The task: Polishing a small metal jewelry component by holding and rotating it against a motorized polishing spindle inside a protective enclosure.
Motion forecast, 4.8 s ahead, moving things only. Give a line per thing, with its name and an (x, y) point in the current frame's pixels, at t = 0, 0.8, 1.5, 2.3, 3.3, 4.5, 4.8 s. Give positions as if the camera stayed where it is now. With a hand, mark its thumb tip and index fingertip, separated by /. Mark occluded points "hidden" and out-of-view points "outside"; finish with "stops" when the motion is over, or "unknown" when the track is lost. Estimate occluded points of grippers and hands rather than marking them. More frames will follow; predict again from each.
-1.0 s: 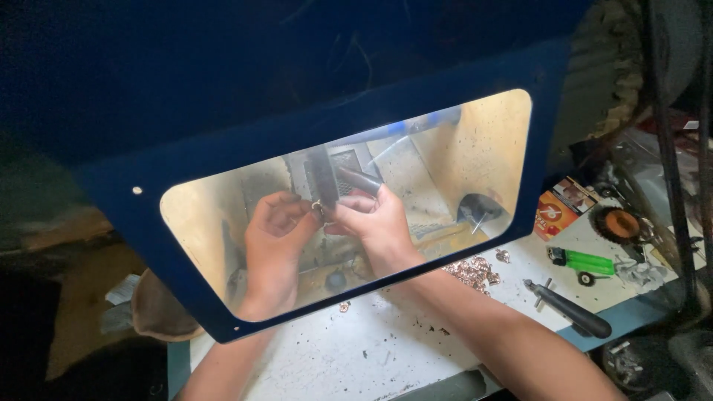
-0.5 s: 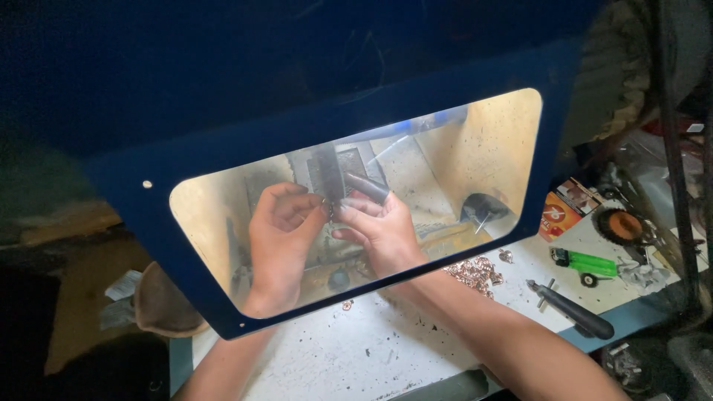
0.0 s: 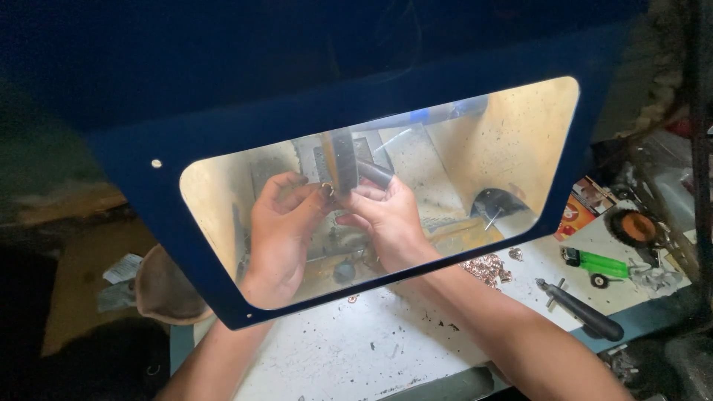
left hand: (328, 189)/(305, 177) (334, 206)/(317, 197) (328, 196)/(318, 182) (340, 204)/(334, 193) (336, 202)/(324, 186) (335, 209)/(326, 182) (336, 198)/(332, 184)
right hand: (332, 189)/(351, 173) (340, 211)/(360, 168) (331, 194)/(345, 174) (339, 193)/(360, 168) (348, 206)/(366, 161) (345, 210)/(366, 167) (346, 198)/(364, 170)

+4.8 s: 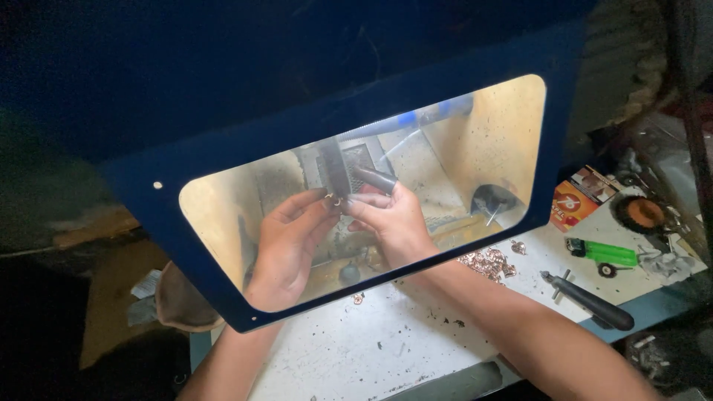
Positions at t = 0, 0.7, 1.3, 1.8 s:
left hand: (332, 204)/(329, 190) (333, 199)/(327, 184) (332, 202)/(325, 186) (338, 213)/(334, 204)
right hand: (341, 202)/(360, 175) (335, 197)/(354, 177) (330, 198)/(353, 175) (330, 205)/(346, 184)

